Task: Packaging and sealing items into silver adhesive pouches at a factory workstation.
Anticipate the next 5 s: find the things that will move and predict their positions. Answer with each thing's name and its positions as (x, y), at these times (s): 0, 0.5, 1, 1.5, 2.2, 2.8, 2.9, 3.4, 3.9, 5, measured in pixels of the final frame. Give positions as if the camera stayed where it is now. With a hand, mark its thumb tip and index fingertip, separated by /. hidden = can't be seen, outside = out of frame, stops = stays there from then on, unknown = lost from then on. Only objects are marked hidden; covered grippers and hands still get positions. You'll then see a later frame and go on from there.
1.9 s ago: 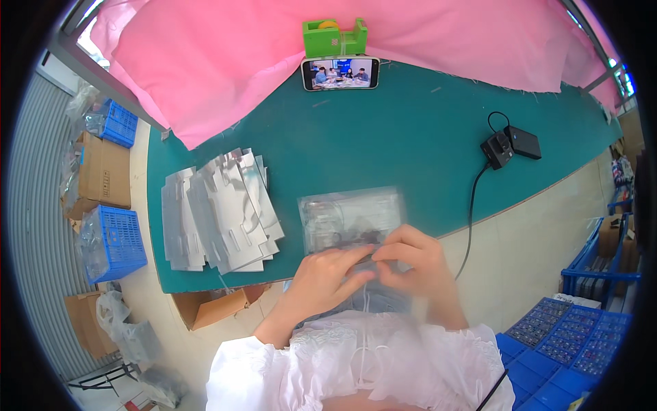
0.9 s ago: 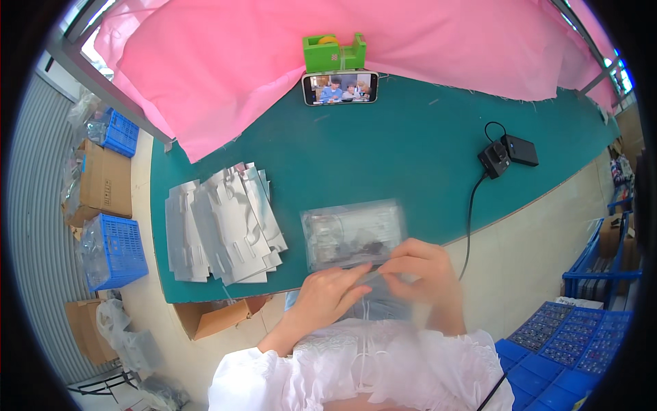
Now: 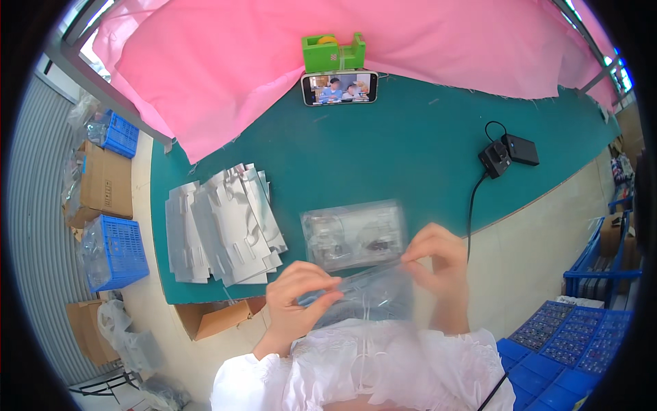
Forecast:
left hand: (337, 293)/(336, 279) (357, 299)/(364, 276) (347, 284)/(350, 262) (360, 278)/(353, 239) (365, 276)/(364, 239) (366, 283)/(369, 262) (366, 282)/(370, 259) (368, 283)/(373, 265) (366, 279)/(370, 265) (375, 282)/(379, 267)
right hand: (406, 264)/(404, 259) (365, 301)/(357, 278) (371, 282)/(369, 273) (369, 265)/(366, 255) (380, 267)/(370, 253) (379, 275)/(375, 267) (379, 275)/(375, 266) (373, 280)/(373, 269) (374, 273)/(373, 267) (385, 269)/(388, 265)

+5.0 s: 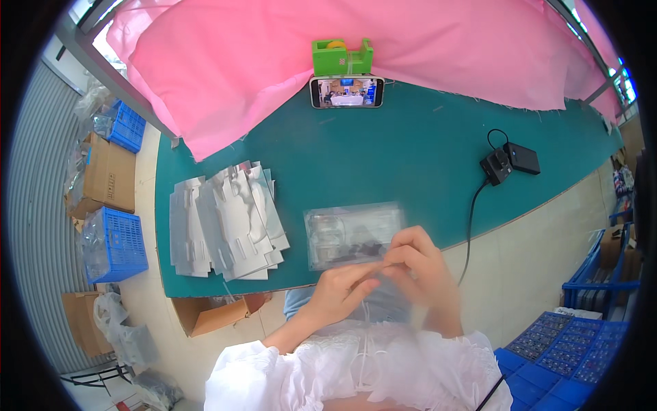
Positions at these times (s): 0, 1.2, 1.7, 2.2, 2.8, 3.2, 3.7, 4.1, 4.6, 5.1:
clear plastic packaging sheet: (372, 303) (374, 304) (374, 305) (371, 295) (374, 299) (374, 293) stops
left hand: (375, 282)/(380, 268) (377, 285)/(382, 269) (374, 290)/(381, 278) (370, 284)/(370, 261) (374, 287)/(379, 271) (363, 276)/(370, 258) (365, 274)/(370, 257) (363, 272)/(366, 264) (360, 283)/(366, 264) (357, 284)/(364, 259)
right hand: (386, 270)/(388, 265) (397, 265)/(400, 261) (395, 267)/(399, 263) (403, 255)/(408, 252) (404, 255)/(411, 249) (416, 236)/(421, 234) (430, 229)/(435, 225) (432, 230)/(436, 226) (434, 231)/(440, 227) (432, 246)/(440, 241)

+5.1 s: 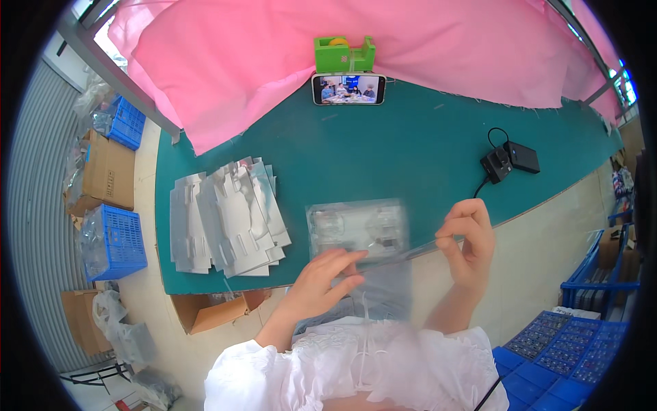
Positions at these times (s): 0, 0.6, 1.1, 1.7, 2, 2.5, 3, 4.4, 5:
clear plastic packaging sheet: (378, 288) (381, 290) (353, 219) (359, 230) (360, 230) (359, 233) hidden hidden hidden
left hand: (359, 280)/(366, 255) (354, 297)/(352, 289) (325, 251)/(331, 243) (330, 265)/(343, 255) (337, 268)/(344, 261) (336, 269)/(341, 256) (335, 267)/(346, 253) (322, 244)/(312, 211) (325, 229)/(320, 204)
right hand: (434, 241)/(442, 237) (442, 266)/(448, 253) (404, 244)/(401, 240) (402, 264)/(405, 259) (398, 263)/(404, 260) (395, 262)/(406, 258) (391, 220)/(390, 205) (391, 211)/(390, 205) (389, 216)/(383, 210)

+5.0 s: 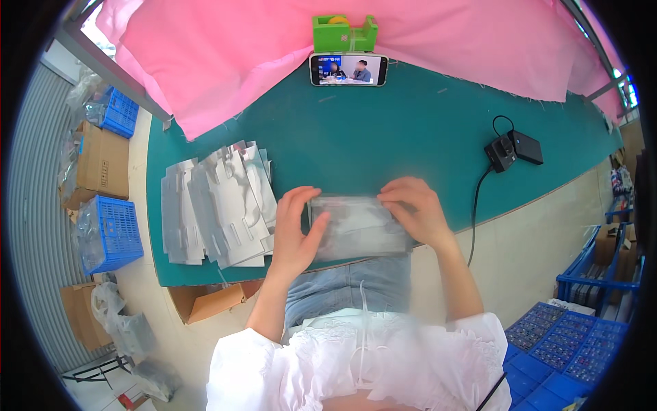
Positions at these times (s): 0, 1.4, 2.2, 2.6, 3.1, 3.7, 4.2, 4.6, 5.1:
stack of clear plastic pouches: (358, 227) (360, 232) (359, 234) (361, 241) (359, 236) (364, 239) (360, 239) stops
left hand: (322, 217)/(317, 190) (322, 208)/(324, 199) (318, 211)/(322, 203) (321, 215)/(329, 212) (322, 204)/(331, 199) (329, 231)/(337, 224) (329, 212)/(331, 206) (326, 208)/(332, 202) (350, 265)/(356, 236)
right hand: (390, 204)/(384, 197) (401, 211)/(409, 208) (405, 212)/(403, 206) (403, 222)/(401, 219) (398, 210)/(395, 203) (409, 218)/(406, 217) (396, 222)/(395, 216) (393, 211)/(390, 206) (393, 210)/(387, 208)

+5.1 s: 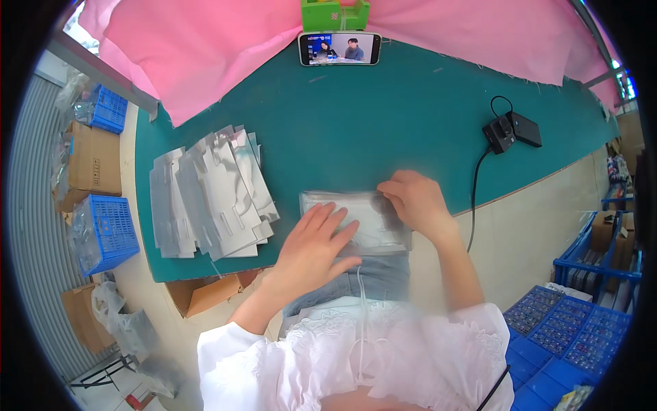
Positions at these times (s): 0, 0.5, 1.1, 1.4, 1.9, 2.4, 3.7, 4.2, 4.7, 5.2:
stack of clear plastic pouches: (356, 221) (357, 222) (357, 221) (357, 220) (363, 231) (328, 236) (342, 213) (355, 200) (319, 202) (364, 169)
left hand: (347, 251)/(353, 221) (342, 255)/(368, 239) (344, 255)/(367, 236) (339, 251)/(364, 235) (313, 245)/(277, 194) (276, 252)/(263, 237) (320, 215)/(308, 197) (343, 236)/(313, 198) (313, 239)/(281, 204) (316, 248)/(303, 215)
right hand: (391, 193)/(384, 191) (396, 195)/(393, 183) (412, 193)/(412, 177) (404, 235)/(413, 224) (413, 240)/(420, 214) (406, 230)/(389, 193) (382, 193)/(376, 187) (381, 181)/(373, 186) (336, 224)/(343, 180) (388, 198)/(393, 173)

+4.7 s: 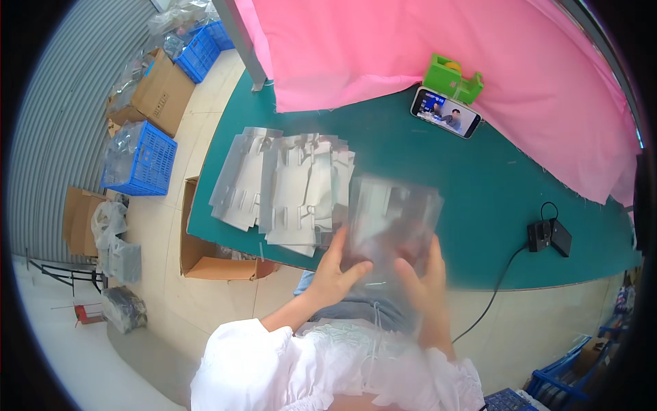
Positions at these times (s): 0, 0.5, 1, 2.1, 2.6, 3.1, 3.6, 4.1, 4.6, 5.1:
stack of clear plastic pouches: (391, 234) (430, 223) (437, 224) (395, 238) (419, 239) (432, 220) stops
clear plastic packaging sheet: hidden hidden (308, 201) (312, 231) (331, 259) (397, 278) (401, 287) (401, 297) (399, 302) (398, 303)
left hand: (369, 263)/(352, 222) (370, 271)/(371, 239) (321, 252)/(325, 225) (213, 221)/(227, 223) (224, 212)/(238, 218) (389, 259)/(386, 261) (412, 267)/(427, 233) (411, 277)/(430, 251) (411, 280)/(422, 264) (407, 282)/(413, 270)
right hand: (397, 258)/(417, 225) (439, 255)/(449, 236) (438, 256)/(457, 240) (403, 270)/(400, 263) (417, 273)/(411, 264) (427, 265)/(425, 244) (424, 260)/(426, 255) (426, 277)/(429, 264) (422, 282)/(427, 271) (423, 281)/(427, 274)

